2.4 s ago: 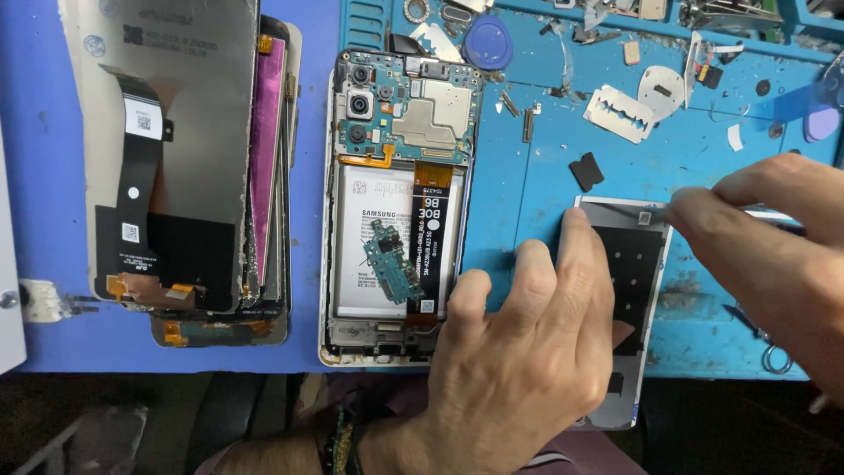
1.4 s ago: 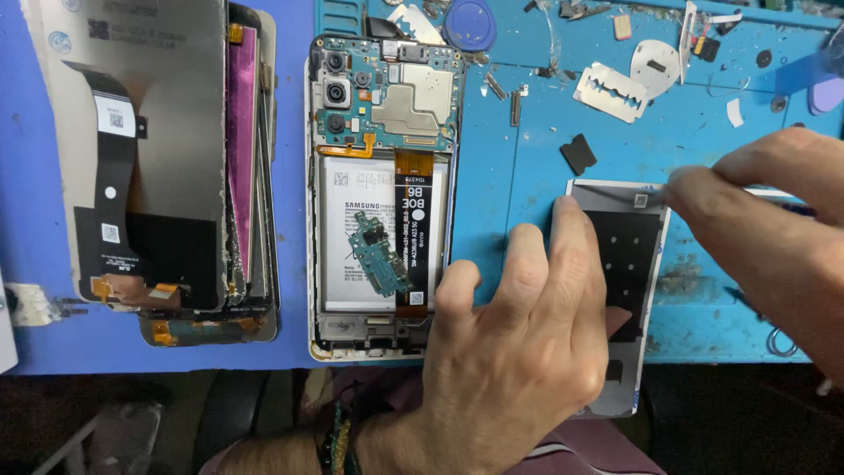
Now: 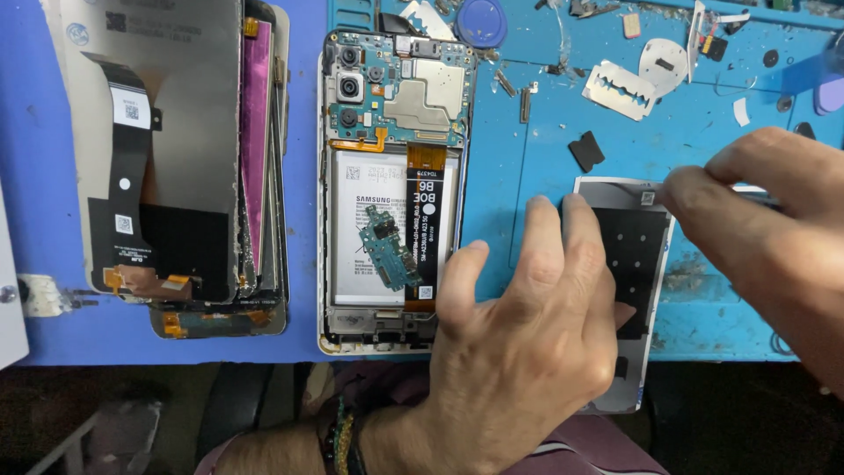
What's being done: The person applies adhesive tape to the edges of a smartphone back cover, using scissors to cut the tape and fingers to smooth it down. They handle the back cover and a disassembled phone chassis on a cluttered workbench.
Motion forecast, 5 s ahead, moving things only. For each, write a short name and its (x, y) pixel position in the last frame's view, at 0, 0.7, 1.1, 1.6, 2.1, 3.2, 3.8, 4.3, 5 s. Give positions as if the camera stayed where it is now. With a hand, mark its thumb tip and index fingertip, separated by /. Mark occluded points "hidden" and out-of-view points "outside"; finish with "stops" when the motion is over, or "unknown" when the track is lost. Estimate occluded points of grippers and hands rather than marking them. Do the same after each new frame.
grey smartphone back cover: (612, 294) (611, 300) (617, 302) (620, 301) (622, 296) (623, 297) (624, 295) (630, 292) (692, 299)
left hand: (584, 271)/(580, 242) (587, 266)/(587, 242) (587, 253)/(582, 254) (582, 245)/(579, 250) (596, 254)/(581, 250) (626, 288)/(588, 258) (629, 285)/(589, 257) (674, 305)/(651, 159) (787, 336)/(733, 156)
right hand: (700, 221)/(675, 201) (699, 214)/(682, 201) (691, 206)/(663, 161) (724, 226)/(697, 200) (707, 213)/(717, 193) (706, 216)/(679, 189) (696, 213)/(683, 192) (760, 185)/(692, 170) (833, 160)/(828, 144)

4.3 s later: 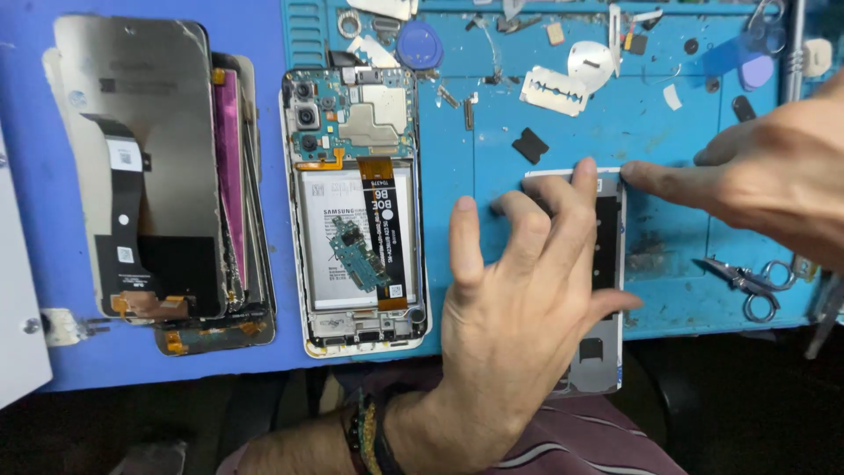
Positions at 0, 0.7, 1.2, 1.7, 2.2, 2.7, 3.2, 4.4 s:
grey smartphone back cover: (576, 280) (584, 255) (571, 253) (607, 310) (590, 337) stops
thin roll of adhesive tape: hidden hidden (783, 121) (803, 165) (830, 182) (813, 173) (821, 179) (783, 180)
small metal scissors: (750, 284) (750, 284) (750, 284) (750, 284) (750, 284) (750, 284) (743, 305) (657, 273)
left hand: (634, 290)/(573, 159) (725, 302)/(643, 147) (719, 276)/(619, 177) (704, 260)/(704, 143) (698, 204)/(710, 187) (681, 203)/(683, 200) (689, 196)/(690, 196) (692, 177)/(730, 119)
right hand: (708, 171)/(644, 165) (736, 139)/(729, 126) (764, 152)/(775, 97) (818, 183)/outside outside outside (762, 347)/(767, 309) (658, 311)/(697, 292)

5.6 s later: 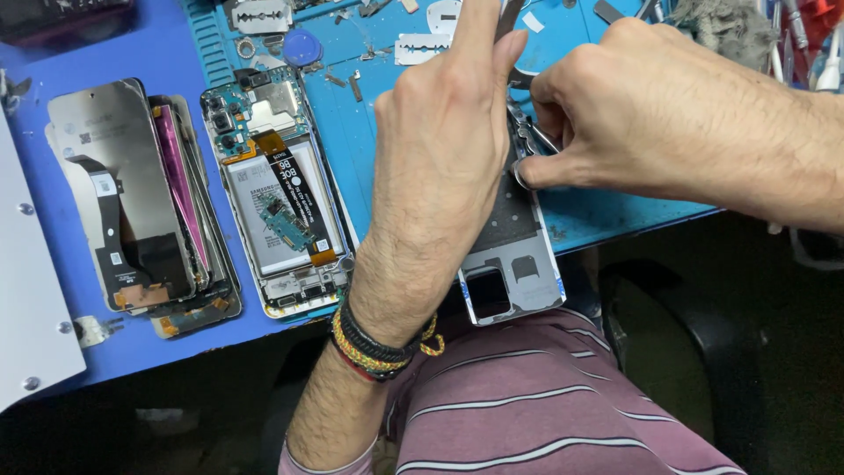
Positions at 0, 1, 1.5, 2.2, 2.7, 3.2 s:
grey smartphone back cover: (491, 222) (491, 222) (491, 222) (471, 206) (464, 222) (437, 260)
thin roll of adhesive tape: (574, 7) (640, 2) (694, 19) (718, 27) (691, 2) (696, 6)
small metal scissors: (531, 139) hidden hidden hidden outside outside
left hand: (515, 50)/outside (555, 35)/(530, 11) (472, 94)/(436, 11) (569, 180)/(461, 122) (563, 143)/(466, 31) (469, 139)/(442, 46)

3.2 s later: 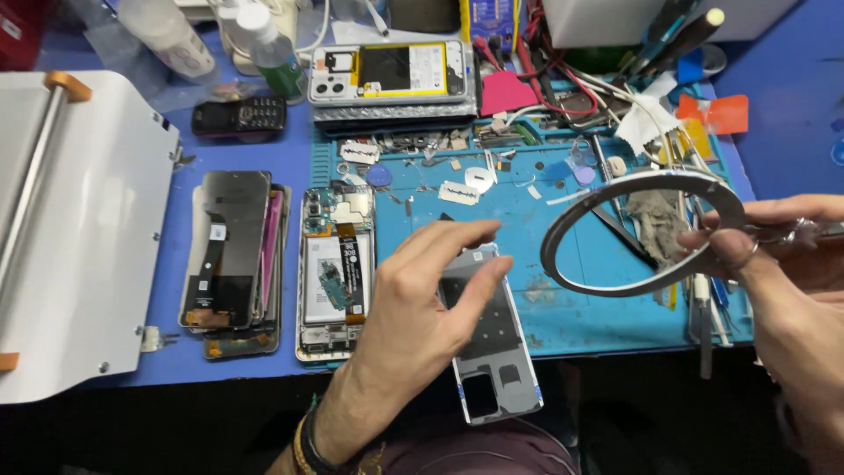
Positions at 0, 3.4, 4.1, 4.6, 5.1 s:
grey smartphone back cover: (484, 330) (516, 327) (536, 339) stops
thin roll of adhesive tape: (642, 232) hidden (664, 316) (672, 322) (697, 304)
small metal scissors: (787, 235) hidden (693, 238) stops
left hand: (507, 273)/(499, 228) (533, 400)/(538, 391) (555, 341)/(521, 256) (566, 336)/(566, 319) (530, 305)/(534, 293)

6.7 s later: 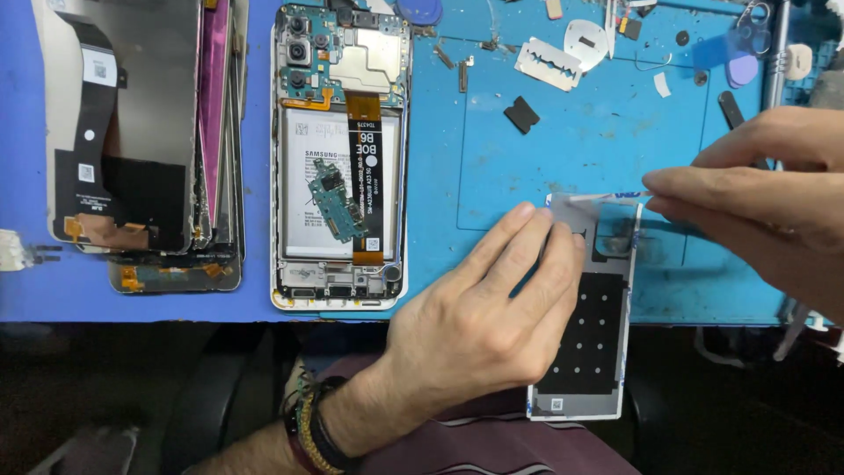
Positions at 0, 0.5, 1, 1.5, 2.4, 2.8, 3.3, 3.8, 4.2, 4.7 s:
grey smartphone back cover: (585, 306) (583, 301) (588, 302) (586, 304) (589, 303) (592, 303) (593, 306) (590, 264) (582, 267) (574, 290)
left hand: (549, 271)/(567, 238) (549, 256)/(560, 233) (545, 255)/(557, 220) (545, 255)/(557, 221) (553, 249)/(558, 226) (554, 247)/(555, 245) (564, 256)/(558, 249) (570, 252)/(565, 241) (561, 249)/(561, 233) (540, 267)/(554, 240)
right hand: (670, 211)/(656, 192) (655, 215)/(644, 192) (649, 217)/(640, 195) (649, 218)/(641, 198) (640, 209)/(632, 194) (639, 211)/(632, 199) (642, 206)/(632, 199) (679, 217)/(635, 164) (661, 213)/(624, 165) (701, 204)/(620, 158)

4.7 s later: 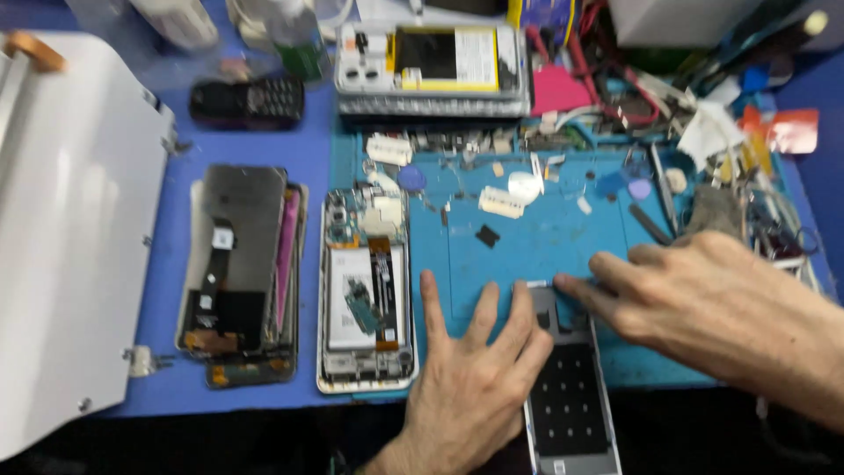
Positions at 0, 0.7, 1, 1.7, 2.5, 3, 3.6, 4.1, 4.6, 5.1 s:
grey smartphone back cover: (563, 380) (543, 371) (544, 369) (550, 373) (547, 377) (547, 377) (545, 377) (546, 377) stops
left hand: (523, 361)/(529, 337) (521, 335)/(513, 330) (522, 337)/(516, 329) (519, 338)/(513, 336) (529, 336)/(513, 339) (528, 333)/(513, 339) (526, 337)/(514, 341) (525, 336)/(515, 342) (526, 337)/(515, 341) (521, 348)/(520, 331)
right hand: (645, 297)/(573, 267) (633, 320)/(569, 289) (642, 313)/(570, 291) (637, 317)/(580, 297) (648, 298)/(577, 292) (650, 309)/(577, 296) (646, 310)/(570, 293) (644, 311)/(574, 297) (647, 309)/(575, 296) (637, 300)/(573, 285)

